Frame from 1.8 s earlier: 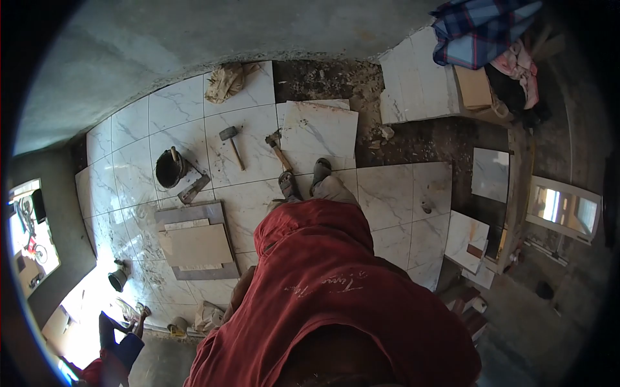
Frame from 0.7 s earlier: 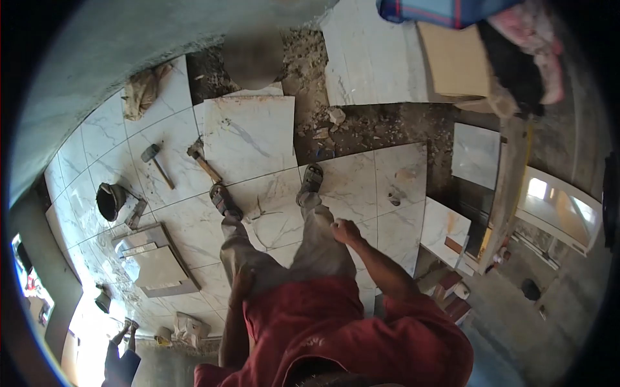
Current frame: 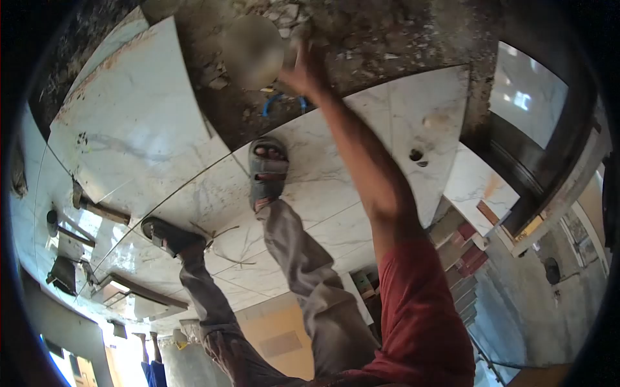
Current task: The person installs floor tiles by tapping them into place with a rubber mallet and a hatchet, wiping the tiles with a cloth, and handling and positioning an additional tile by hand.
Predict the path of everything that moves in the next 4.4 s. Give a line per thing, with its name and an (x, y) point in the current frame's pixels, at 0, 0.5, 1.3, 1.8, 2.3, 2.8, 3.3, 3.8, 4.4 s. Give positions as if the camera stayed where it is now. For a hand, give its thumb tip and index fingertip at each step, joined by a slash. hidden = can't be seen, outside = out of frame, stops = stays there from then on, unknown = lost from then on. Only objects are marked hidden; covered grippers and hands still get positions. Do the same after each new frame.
white marble-patterned tile with rust stains: (136, 126) (136, 126) (136, 126) (136, 126) (136, 126) (123, 121) (118, 127) (125, 120) (129, 131)
wooden-handled hatchet: (97, 207) (97, 207) (97, 207) (97, 207) (94, 209) (92, 215) (88, 234) stops
small chunk of rubble: (293, 50) (523, 39) hidden hidden hidden hidden hidden hidden hidden
left hand: (235, 332)/(217, 322) (228, 347)/(215, 336) outside outside (95, 210)/(84, 205) (93, 214)/(82, 210) (86, 216)/(76, 212) (90, 187)/(78, 183) (80, 195)/(84, 192)
right hand: (279, 64)/(298, 32) (529, 86)/(523, 76) outside outside (189, 92)/(197, 67) (188, 92)/(200, 75) (179, 98)/(185, 87) (185, 89)/(197, 86) (206, 114)/(215, 110)

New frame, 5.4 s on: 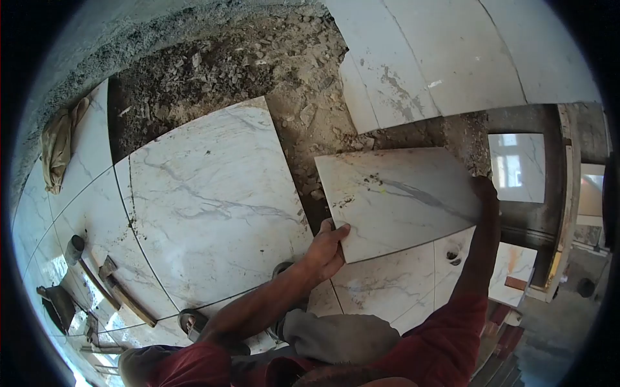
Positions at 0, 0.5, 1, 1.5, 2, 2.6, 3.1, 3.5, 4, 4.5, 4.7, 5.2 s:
white marble-patterned tile with rust stains: (402, 201) (417, 146) (398, 135) (379, 141) stops
wooden-handled hatchet: (122, 291) (122, 291) (122, 291) (122, 291) (122, 291) (122, 291) (122, 291) (122, 291) (122, 291) (118, 300) (141, 339) (128, 349)
rubber mallet: (82, 263) (82, 263) (82, 263) (82, 263) (82, 263) (82, 263) (79, 260) (92, 283) (192, 378) (173, 380) stops
beige cloth: (57, 148) (57, 148) (57, 148) (57, 148) (57, 148) (58, 158) (59, 182) stops
left hand: (348, 225)/(348, 220) (350, 148)/(361, 149) (311, 139)/(332, 145) (135, 311)/(125, 301) (68, 216)/(52, 212) (70, 159)/(58, 156) (87, 272)/(77, 273) (107, 305)/(101, 305) (209, 385)/outside (128, 309)/(112, 301) (152, 344)/(138, 340) (92, 287)/(75, 288)
right hand: (473, 181)/(474, 183) (484, 119)/(486, 111) (455, 135)/(460, 125) (244, 306)/(239, 295) (157, 237)/(151, 193) (155, 240)/(153, 191) (161, 239)/(148, 190) (160, 238)/(149, 191) (163, 236)/(151, 191) (163, 237)/(150, 191) (161, 238)/(150, 193) (167, 237)/(153, 194)

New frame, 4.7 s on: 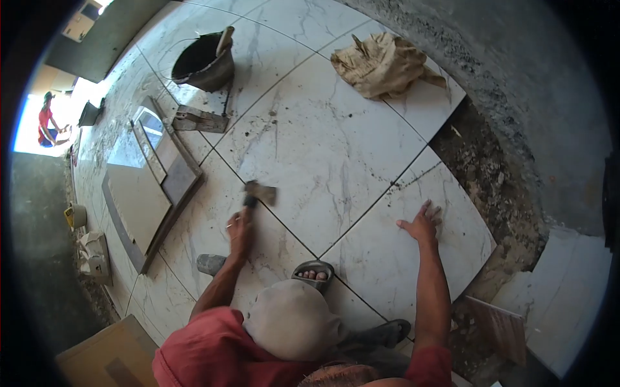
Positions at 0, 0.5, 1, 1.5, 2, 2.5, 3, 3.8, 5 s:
wooden-handled hatchet: (248, 211) (220, 220) stops
beige cloth: (383, 65) (383, 65) (371, 66) (292, 91) (266, 157) (336, 198) (454, 206) (302, 176) (450, 162)
left hand: (247, 227)/(244, 207) (313, 144)/(304, 117) (390, 81)/(390, 58) (306, 97)/(299, 74) (281, 163)/(261, 138) (308, 193)/(312, 195) (286, 175)/(276, 161) (236, 164)/(236, 156) (251, 160)/(242, 150)
right hand: (398, 225)/(432, 202) (398, 228)/(429, 203) (400, 225)/(434, 198) (401, 226)/(434, 196) (401, 227)/(433, 197) (333, 228)/(353, 187) (448, 199)/(454, 197) (275, 183)/(272, 169) (454, 142)/(458, 134)

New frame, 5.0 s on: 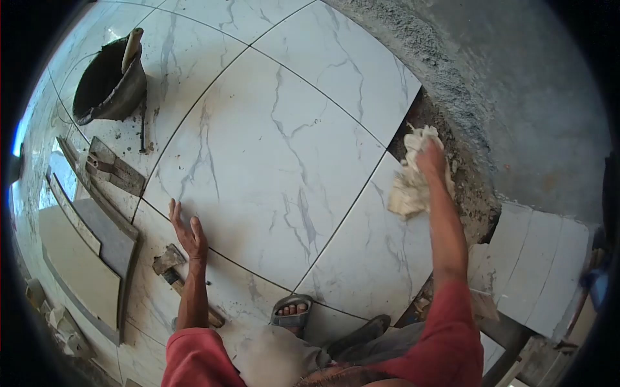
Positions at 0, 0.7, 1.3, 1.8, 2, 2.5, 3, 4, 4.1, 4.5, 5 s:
beige cloth: (417, 174) (381, 178) (382, 189) (385, 174) (377, 194) (342, 137) (336, 151) (369, 210) (376, 249) (394, 295) (397, 294)
left hand: (194, 218)/(177, 202) (203, 213)/(186, 200) (204, 211)/(187, 198) (205, 211)/(188, 198) (205, 211)/(188, 198) (205, 212)/(188, 199) (204, 213)/(186, 198) (200, 214)/(182, 200) (201, 215)/(186, 203) (234, 336)/(223, 330) (130, 370)/(121, 369)
right hand: (418, 149)/(422, 138) (369, 161)/(372, 148) (367, 169)/(377, 148) (368, 163)/(377, 142) (364, 172)/(373, 153) (318, 132)/(319, 114) (310, 140)/(313, 122) (353, 198)/(361, 172) (362, 240)/(370, 213) (381, 289)/(387, 260) (400, 282)/(400, 265)

